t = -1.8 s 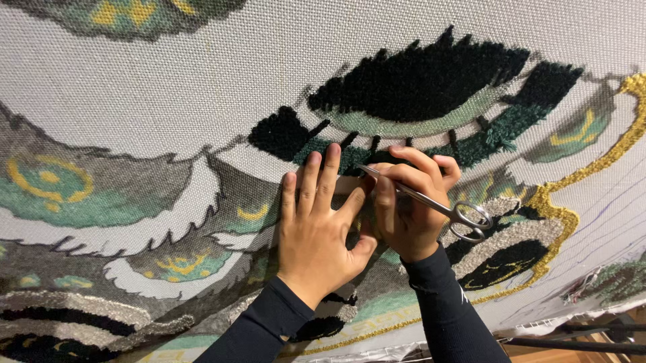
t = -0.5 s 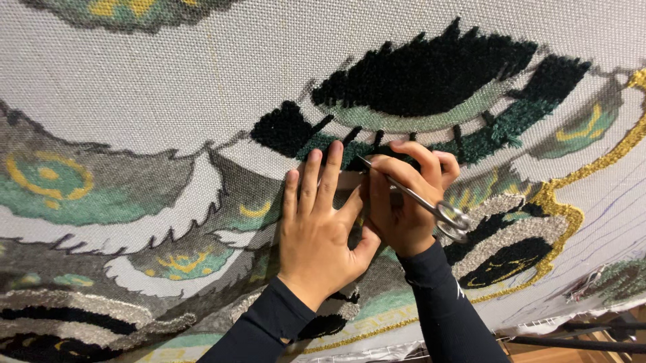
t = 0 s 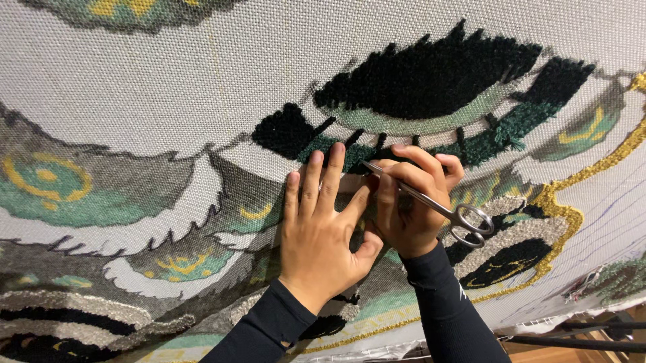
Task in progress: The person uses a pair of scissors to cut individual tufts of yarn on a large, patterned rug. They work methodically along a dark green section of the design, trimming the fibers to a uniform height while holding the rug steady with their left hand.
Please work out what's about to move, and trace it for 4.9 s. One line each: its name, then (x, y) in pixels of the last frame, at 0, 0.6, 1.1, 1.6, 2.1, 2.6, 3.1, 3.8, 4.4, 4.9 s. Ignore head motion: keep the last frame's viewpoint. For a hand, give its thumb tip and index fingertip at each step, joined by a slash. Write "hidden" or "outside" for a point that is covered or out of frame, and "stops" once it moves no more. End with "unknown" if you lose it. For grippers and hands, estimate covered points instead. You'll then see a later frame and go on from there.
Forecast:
silver metal scissors: (430, 203) (430, 203) (416, 198) (429, 202) (435, 206) (427, 200) (434, 206) (421, 192) (424, 198) (435, 204)
right hand: (387, 171)/(389, 167) (389, 174)/(389, 170) (375, 171)/(375, 169) (383, 172)/(386, 166) (391, 175)/(394, 169) (381, 168)/(383, 164) (391, 172)/(392, 167) (376, 164)/(379, 162) (380, 166)/(382, 165) (390, 172)/(393, 169)

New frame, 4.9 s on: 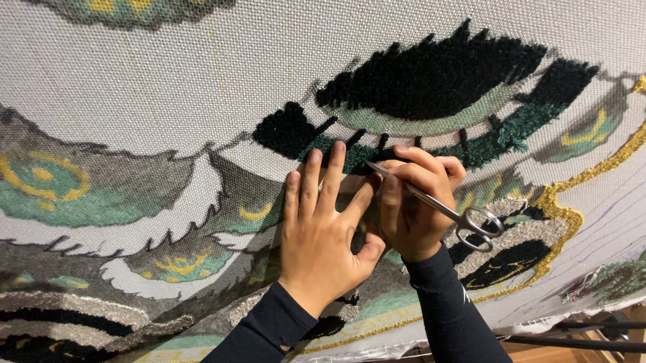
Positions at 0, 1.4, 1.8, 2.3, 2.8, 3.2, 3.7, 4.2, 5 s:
left hand: (377, 238)/(375, 181) (375, 236)/(372, 186) (372, 234)/(367, 189) (374, 234)/(375, 183) (363, 224)/(363, 167) (364, 229)/(362, 166) (366, 229)/(369, 172) (370, 234)/(369, 174) (367, 236)/(367, 176)

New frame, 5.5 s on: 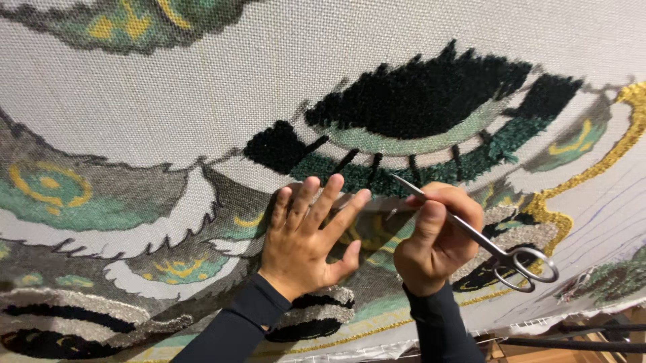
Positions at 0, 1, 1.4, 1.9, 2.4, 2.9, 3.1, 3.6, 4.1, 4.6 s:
silver metal scissors: (471, 232) (451, 225) (457, 223) (456, 213) (444, 219) (421, 211) (417, 210) (426, 217) (416, 212) (421, 216)
left hand: (358, 241)/(366, 195) (329, 227)/(301, 178) (343, 236)/(339, 191) (348, 228)/(331, 188) (373, 178)/(346, 134) (362, 181)/(348, 136) (363, 184)/(349, 137) (360, 186)/(350, 140) stops
right hand: (433, 203)/(435, 191) (420, 216)/(421, 202) (419, 209)/(432, 194) (410, 206)/(419, 194) (401, 197)/(411, 180) (382, 190)/(384, 179) (380, 188)/(379, 177) (384, 191)/(388, 180) (378, 185)/(375, 172) (379, 190)/(382, 180)

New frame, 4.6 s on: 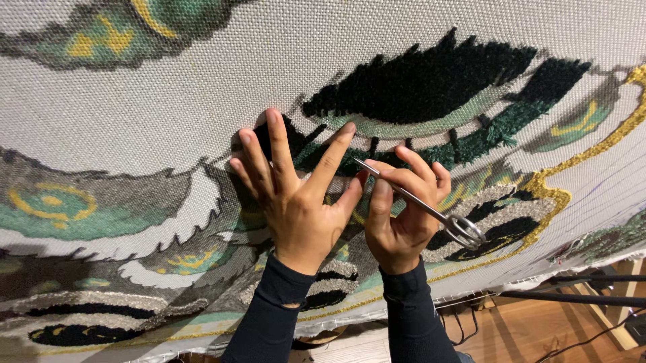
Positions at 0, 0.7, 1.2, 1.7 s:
left hand: (360, 175)/(351, 132) (361, 173)/(348, 131) (353, 163)/(346, 129) (340, 159)/(345, 129)

